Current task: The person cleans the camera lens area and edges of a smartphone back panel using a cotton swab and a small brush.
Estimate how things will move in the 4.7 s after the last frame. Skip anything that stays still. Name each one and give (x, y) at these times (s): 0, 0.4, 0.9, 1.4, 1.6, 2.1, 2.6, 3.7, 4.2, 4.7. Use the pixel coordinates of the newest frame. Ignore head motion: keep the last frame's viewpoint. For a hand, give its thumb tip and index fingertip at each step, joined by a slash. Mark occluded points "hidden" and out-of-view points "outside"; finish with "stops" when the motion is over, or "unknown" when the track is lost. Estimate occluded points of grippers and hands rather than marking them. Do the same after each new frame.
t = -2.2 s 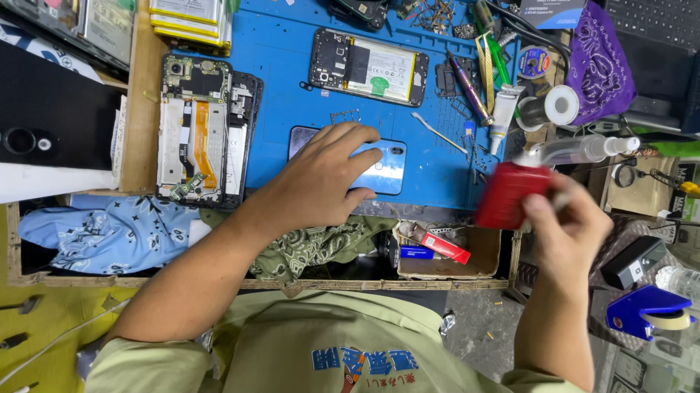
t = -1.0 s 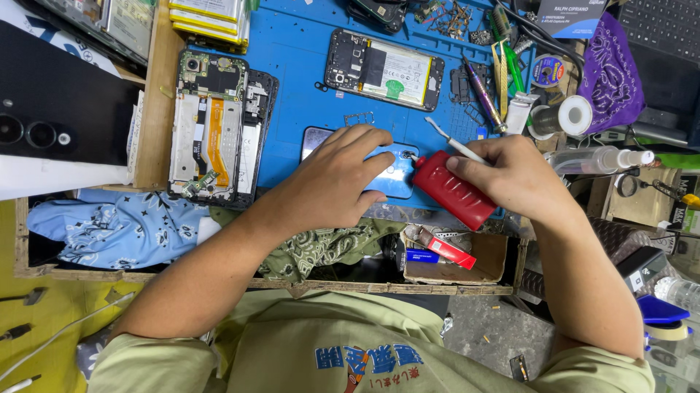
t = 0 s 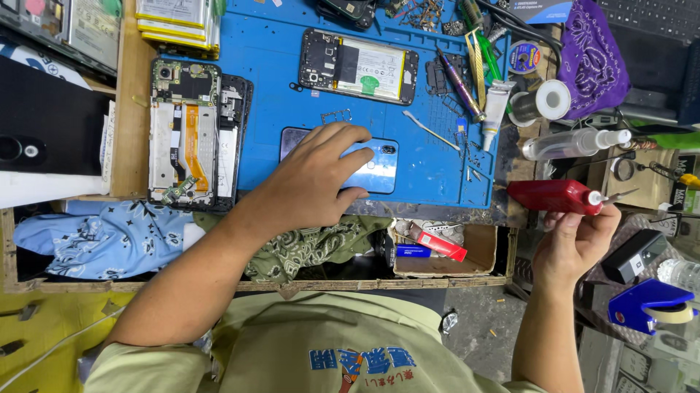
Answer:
thin white-handled tool with dark tip: (596, 205) (583, 217) (445, 187) (414, 178) (413, 177) (413, 178) (416, 173) (422, 159) (421, 149) (421, 146)
right hand: (575, 214)/(584, 209) (584, 232)/(599, 201) (449, 197)/(452, 182) (426, 209)/(421, 179) (422, 210)/(419, 179) (424, 211)/(420, 179) (434, 204)/(425, 173) (456, 181)/(429, 153) (454, 162)/(429, 143) (451, 153)/(422, 141)

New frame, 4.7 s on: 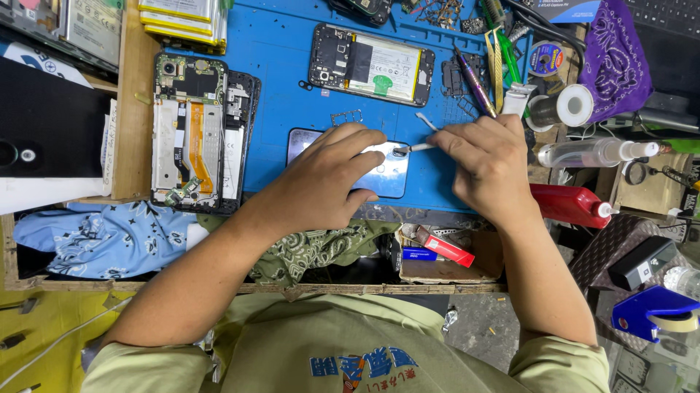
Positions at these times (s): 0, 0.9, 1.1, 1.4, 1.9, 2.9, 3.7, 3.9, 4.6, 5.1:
thin white-handled tool with dark tip: (431, 145) (427, 133) (426, 133) (446, 127) (448, 146) (439, 140) (463, 155) (469, 152) (470, 160) (462, 156)
right hand: (462, 153)/(433, 140) (450, 134)/(423, 126) (447, 133)/(420, 125) (455, 133)/(426, 128) (474, 155)/(446, 140) (464, 152)/(431, 138) (459, 181)/(454, 151) (453, 152)/(453, 149) (452, 154)/(442, 147) (446, 151)/(440, 149)

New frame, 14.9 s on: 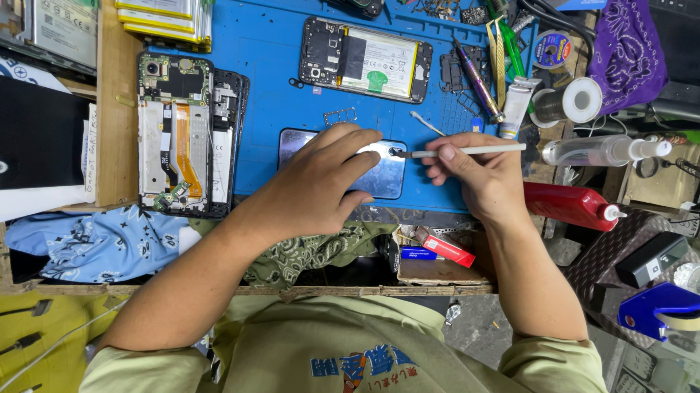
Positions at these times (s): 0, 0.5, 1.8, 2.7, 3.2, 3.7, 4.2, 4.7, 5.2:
thin white-handled tool with dark tip: (460, 151) (458, 153) (459, 150) (459, 152) (461, 150) (460, 151) (456, 152) (453, 164) (451, 175)
right hand: (444, 149)/(434, 147) (440, 151)/(431, 147) (441, 151)/(432, 147) (441, 151)/(430, 148) (443, 147)/(432, 148) (441, 147)/(431, 148) (437, 148)/(426, 148) (428, 161)/(424, 152) (422, 169)/(422, 154)

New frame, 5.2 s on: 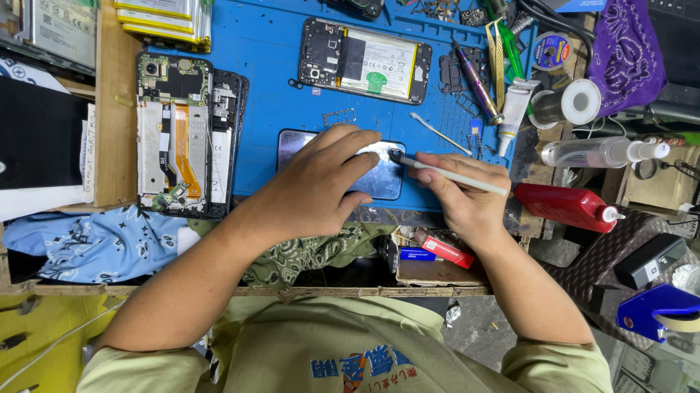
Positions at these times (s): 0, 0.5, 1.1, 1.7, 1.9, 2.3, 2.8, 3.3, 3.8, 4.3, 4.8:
thin white-handled tool with dark tip: (451, 176) (455, 163) (455, 157) (447, 132) (447, 118) (439, 107) (421, 95) (414, 93) stops
right hand: (422, 170)/(422, 155) (433, 159)/(427, 152) (437, 152)/(428, 148) (432, 132)/(421, 133) (426, 124)/(417, 128) (416, 120)/(411, 123) (403, 115)/(401, 120) (399, 113)/(398, 119) stops

